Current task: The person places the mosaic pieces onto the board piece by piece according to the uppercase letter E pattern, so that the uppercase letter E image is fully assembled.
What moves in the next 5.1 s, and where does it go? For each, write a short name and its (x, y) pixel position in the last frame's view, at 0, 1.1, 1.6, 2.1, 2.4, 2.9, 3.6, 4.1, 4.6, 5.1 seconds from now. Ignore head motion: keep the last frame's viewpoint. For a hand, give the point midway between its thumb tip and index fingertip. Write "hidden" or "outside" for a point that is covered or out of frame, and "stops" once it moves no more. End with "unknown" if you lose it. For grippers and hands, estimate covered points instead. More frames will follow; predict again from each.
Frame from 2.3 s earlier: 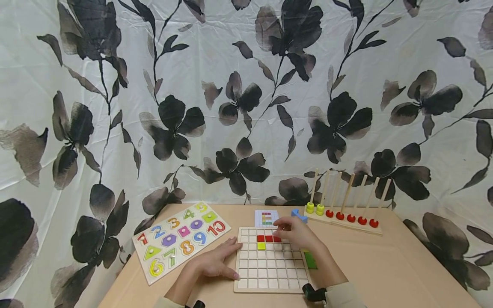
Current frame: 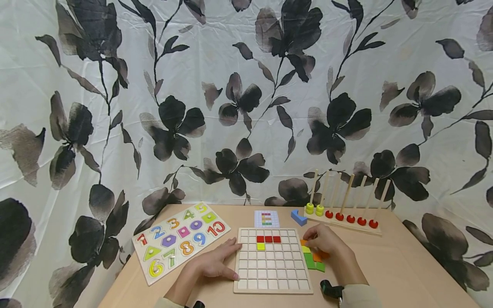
orange square tile: (303, 242) (299, 234) (296, 228) (286, 227) (278, 232) (268, 240) (261, 249) (261, 253) stops
right hand: (303, 244) (300, 233) (296, 226) (284, 228) (277, 233) (266, 241) (260, 252) (259, 256) (259, 257) (261, 251)

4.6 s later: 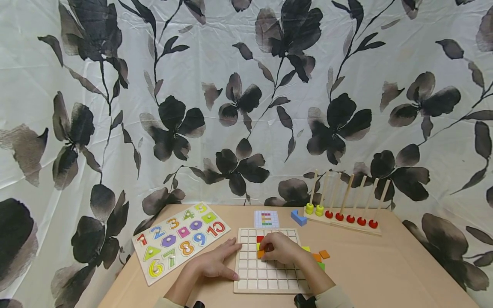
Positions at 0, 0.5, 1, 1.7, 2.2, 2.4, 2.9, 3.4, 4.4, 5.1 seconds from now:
orange square tile: (317, 257) (317, 257) (317, 257) (317, 257) (317, 257) (317, 257) (316, 257) (316, 257) (314, 251) (296, 230)
right hand: (259, 257) (261, 251) (278, 237) (300, 235) (309, 245) (311, 250) (314, 257) (314, 258) (310, 247) (297, 232)

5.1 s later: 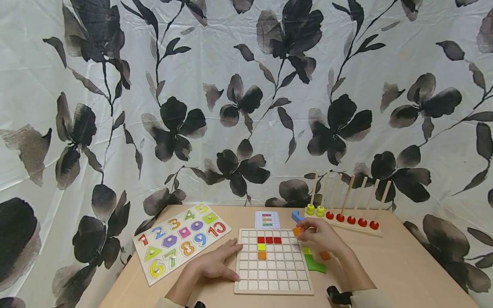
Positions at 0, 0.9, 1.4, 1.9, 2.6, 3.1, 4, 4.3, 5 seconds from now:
orange square tile: (297, 231) (279, 234) (273, 242) (272, 253) stops
right hand: (297, 233) (279, 236) (273, 245) (271, 256) (270, 257) (270, 258) (274, 246) (282, 238) (301, 234)

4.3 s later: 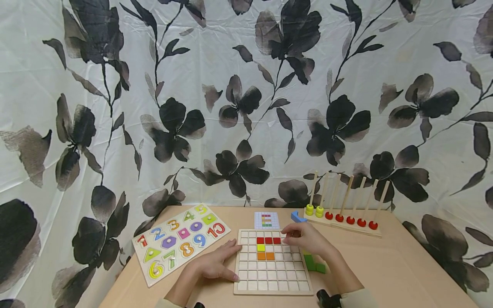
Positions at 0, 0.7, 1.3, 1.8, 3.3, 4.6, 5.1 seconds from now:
orange square tile: (325, 255) (325, 255) (325, 255) (324, 255) (313, 241) (291, 234) (283, 239)
right hand: (282, 239) (300, 234) (315, 244) (323, 257) (313, 241) (290, 236) (282, 241)

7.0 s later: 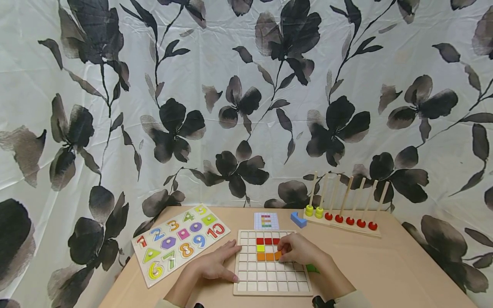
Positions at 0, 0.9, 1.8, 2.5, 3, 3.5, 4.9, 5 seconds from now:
yellow square tile: (306, 252) (306, 252) (306, 252) (305, 252) (306, 251) (303, 243) (276, 244) (274, 245)
right hand: (277, 258) (289, 233) (304, 249) (305, 254) (305, 253) (303, 242) (275, 247) (273, 248)

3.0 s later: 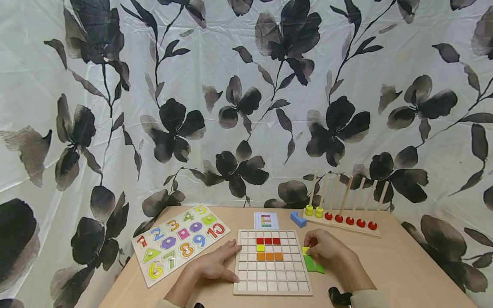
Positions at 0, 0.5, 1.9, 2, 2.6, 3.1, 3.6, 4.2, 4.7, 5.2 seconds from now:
yellow square tile: (306, 251) (302, 243) (276, 244) (274, 245) (263, 252) (261, 260) (261, 263) stops
right hand: (305, 253) (303, 242) (275, 247) (273, 248) (262, 255) (260, 263) (260, 267) (260, 268) (260, 269) (261, 265)

